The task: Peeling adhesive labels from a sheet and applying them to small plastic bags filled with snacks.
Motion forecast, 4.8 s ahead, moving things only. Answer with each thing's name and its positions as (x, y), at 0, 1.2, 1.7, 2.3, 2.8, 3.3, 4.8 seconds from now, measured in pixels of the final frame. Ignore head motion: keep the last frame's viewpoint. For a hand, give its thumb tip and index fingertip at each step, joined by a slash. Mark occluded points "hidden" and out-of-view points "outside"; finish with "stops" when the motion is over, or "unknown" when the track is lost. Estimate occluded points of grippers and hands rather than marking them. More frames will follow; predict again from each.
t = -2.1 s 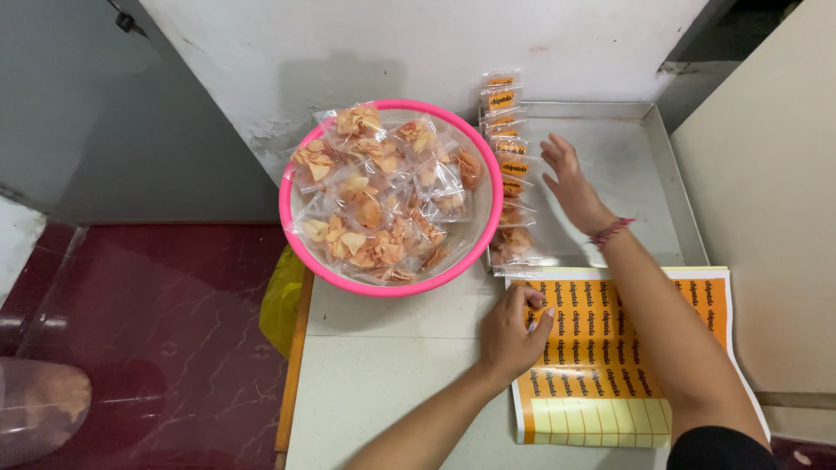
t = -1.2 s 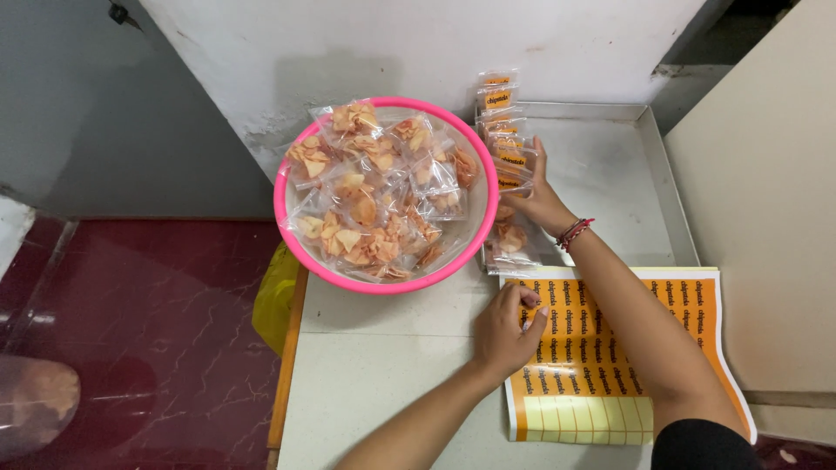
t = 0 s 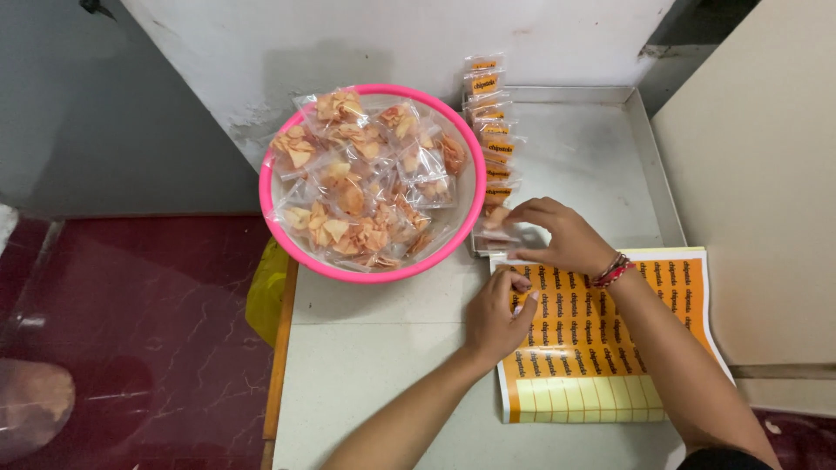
orange label sheet: (604, 334) (604, 336) (601, 312) (595, 297) (595, 274) (636, 178) (592, 191)
left hand: (534, 295)/(525, 289) (533, 298)/(525, 286) (518, 284)/(505, 268) (504, 280)/(480, 256) (467, 277)/(450, 251) (502, 287)/(490, 258) (526, 282)/(529, 269)
right hand: (513, 254)/(506, 222) (562, 224)/(588, 194) (646, 418)/(622, 398) (628, 375)/(624, 367) (592, 358)/(590, 321) (636, 258)/(668, 219) (524, 278)/(534, 241)

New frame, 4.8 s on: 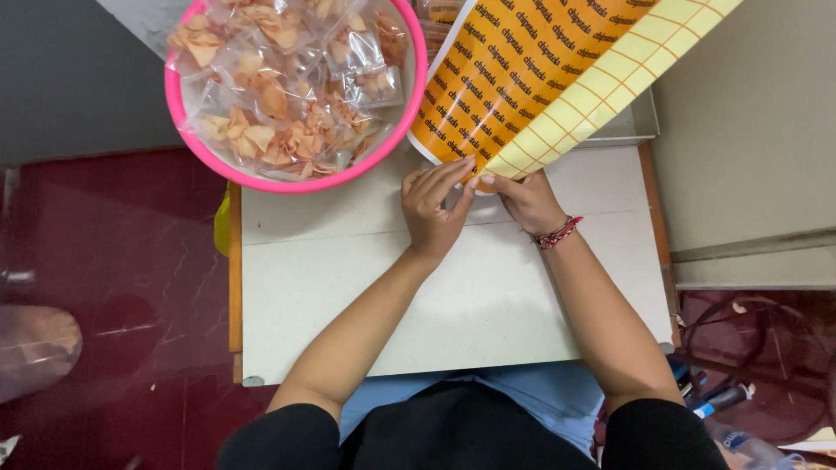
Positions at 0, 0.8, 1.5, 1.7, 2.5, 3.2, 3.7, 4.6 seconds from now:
orange label sheet: (549, 65) (554, 82) (554, 82) (553, 82) (553, 85) (541, 128) (541, 122) (543, 116)
left hand: (476, 179)/(477, 164) (481, 179)/(478, 171) (481, 179)/(479, 172) (480, 179)/(478, 173) (459, 164)/(466, 170) (433, 176)/(434, 182) (433, 186)/(438, 187) (448, 191)/(447, 182)
right hand: (484, 179)/(494, 137) (482, 189)/(484, 150) (482, 193)/(483, 152) (481, 191)/(484, 149) (481, 187)/(477, 147) (664, 297)/(590, 282) (509, 272)/(450, 203) (520, 262)/(460, 191)

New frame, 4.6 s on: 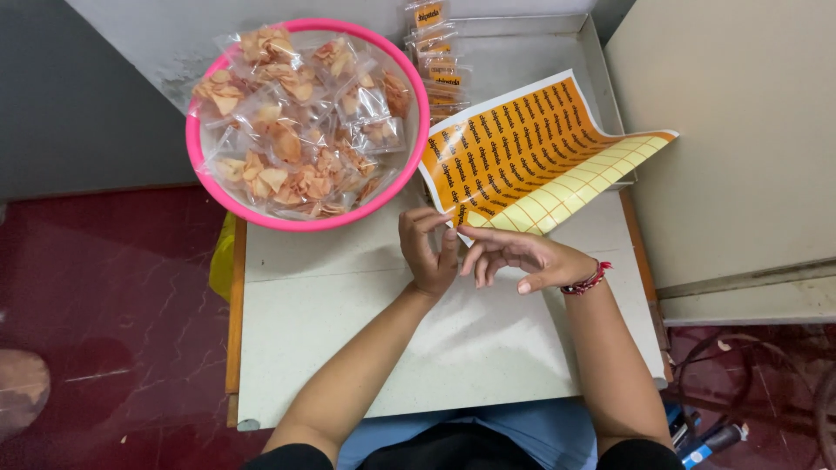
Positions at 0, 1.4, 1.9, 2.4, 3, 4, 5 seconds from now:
orange label sheet: (536, 163) (523, 165) (519, 172) (514, 175) (531, 152) stops
small clear snack bag: (307, 184) (307, 184) (307, 184) (305, 188) (424, 180) (451, 210) (457, 218)
left hand: (450, 229)/(449, 221) (448, 219)/(444, 203) (447, 217)/(443, 195) (430, 217)/(433, 195) (427, 219)/(435, 202) (463, 219)/(449, 206) (461, 219)/(453, 217)
right hand: (519, 295)/(461, 229) (453, 225)/(448, 218) (327, 190)/(337, 141) (323, 189)/(332, 118) (461, 194)/(508, 149) (487, 203)/(484, 210) (469, 208)/(468, 217)

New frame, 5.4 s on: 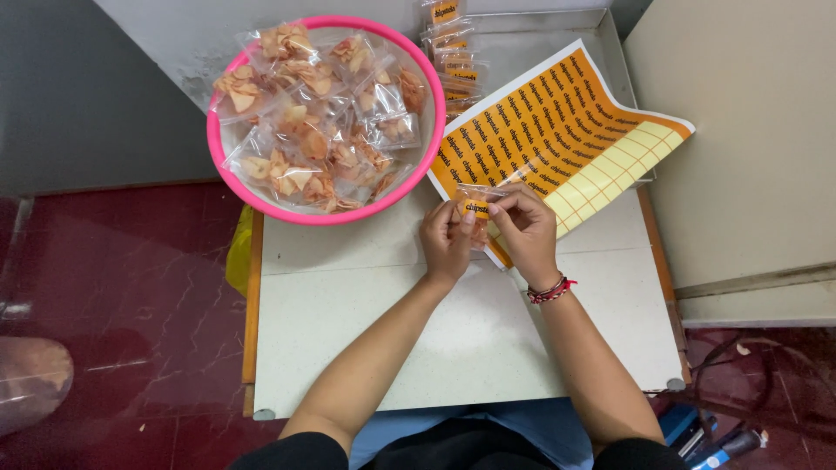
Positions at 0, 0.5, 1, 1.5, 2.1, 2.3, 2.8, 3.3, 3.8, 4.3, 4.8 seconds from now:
left hand: (476, 210)/(474, 213) (472, 210)/(472, 214) (468, 209)/(470, 224) (468, 207)/(467, 227) (467, 207)/(464, 232) (466, 208)/(466, 230) (463, 208)/(469, 227) (466, 210)/(469, 230) (463, 209)/(467, 232) (459, 206)/(466, 226) (448, 209)/(464, 220)
right hand: (488, 205)/(489, 214) (488, 204)/(488, 213) (488, 204)/(489, 213) (479, 209)/(490, 211) (488, 205)/(491, 213) (489, 205)/(491, 212) (486, 207)/(494, 218) (489, 211)/(498, 225) (493, 214)/(507, 227) (498, 214)/(517, 216) (503, 206)/(510, 202)

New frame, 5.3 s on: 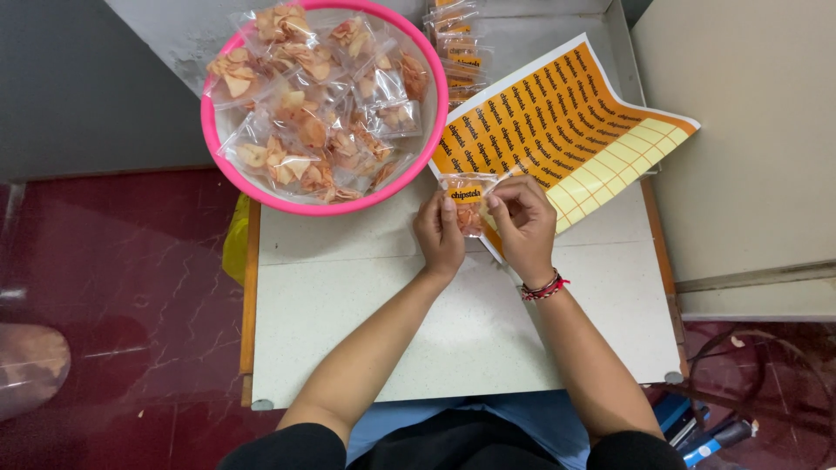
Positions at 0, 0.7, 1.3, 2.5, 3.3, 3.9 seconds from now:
orange label sheet: (556, 136) (556, 136) (556, 136) (556, 136) (553, 151) (556, 204)
small clear snack bag: (466, 202) (467, 203) (476, 207) (474, 214) (538, 179) (567, 69)
left hand: (447, 196)/(465, 206) (442, 197)/(461, 210) (455, 202)/(465, 220) (448, 194)/(472, 200) (468, 201)/(445, 189) (509, 279)/(521, 259)
right hand: (490, 193)/(487, 196) (495, 191)/(489, 199) (485, 194)/(488, 196) (489, 192)/(485, 204) (565, 160)/(559, 170) (599, 42)/(607, 38)

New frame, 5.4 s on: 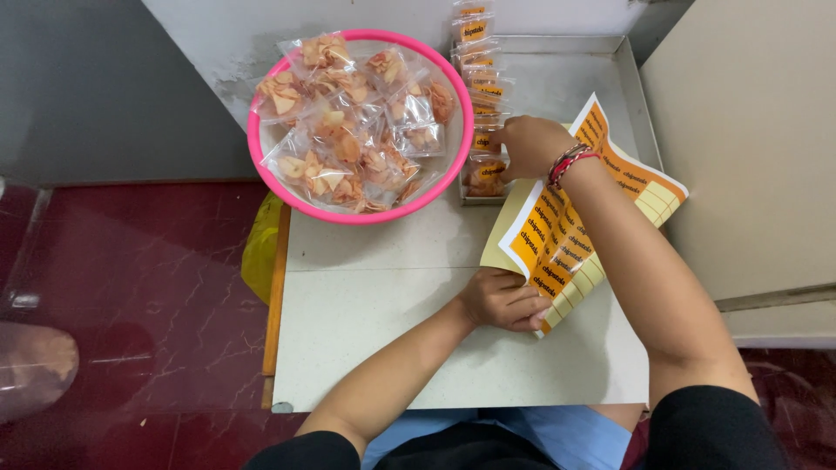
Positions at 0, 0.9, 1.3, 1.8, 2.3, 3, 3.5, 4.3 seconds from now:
orange label sheet: (581, 222) (571, 227) (566, 200) (566, 203) (591, 162) (584, 178) stops
left hand: (543, 316)/(546, 302) (530, 290)/(532, 290) (512, 254)/(511, 253) (510, 247)/(505, 246) (538, 267)/(538, 232) (537, 256)/(536, 229) (532, 246)/(534, 229) (530, 244)/(530, 233)
right hand: (502, 182)/(499, 155) (515, 103)/(530, 91) (644, 249)/(698, 243) (553, 257)/(568, 238) (540, 244)/(557, 211) (537, 232)/(552, 211) (540, 237)/(556, 214) (530, 238)/(547, 217)

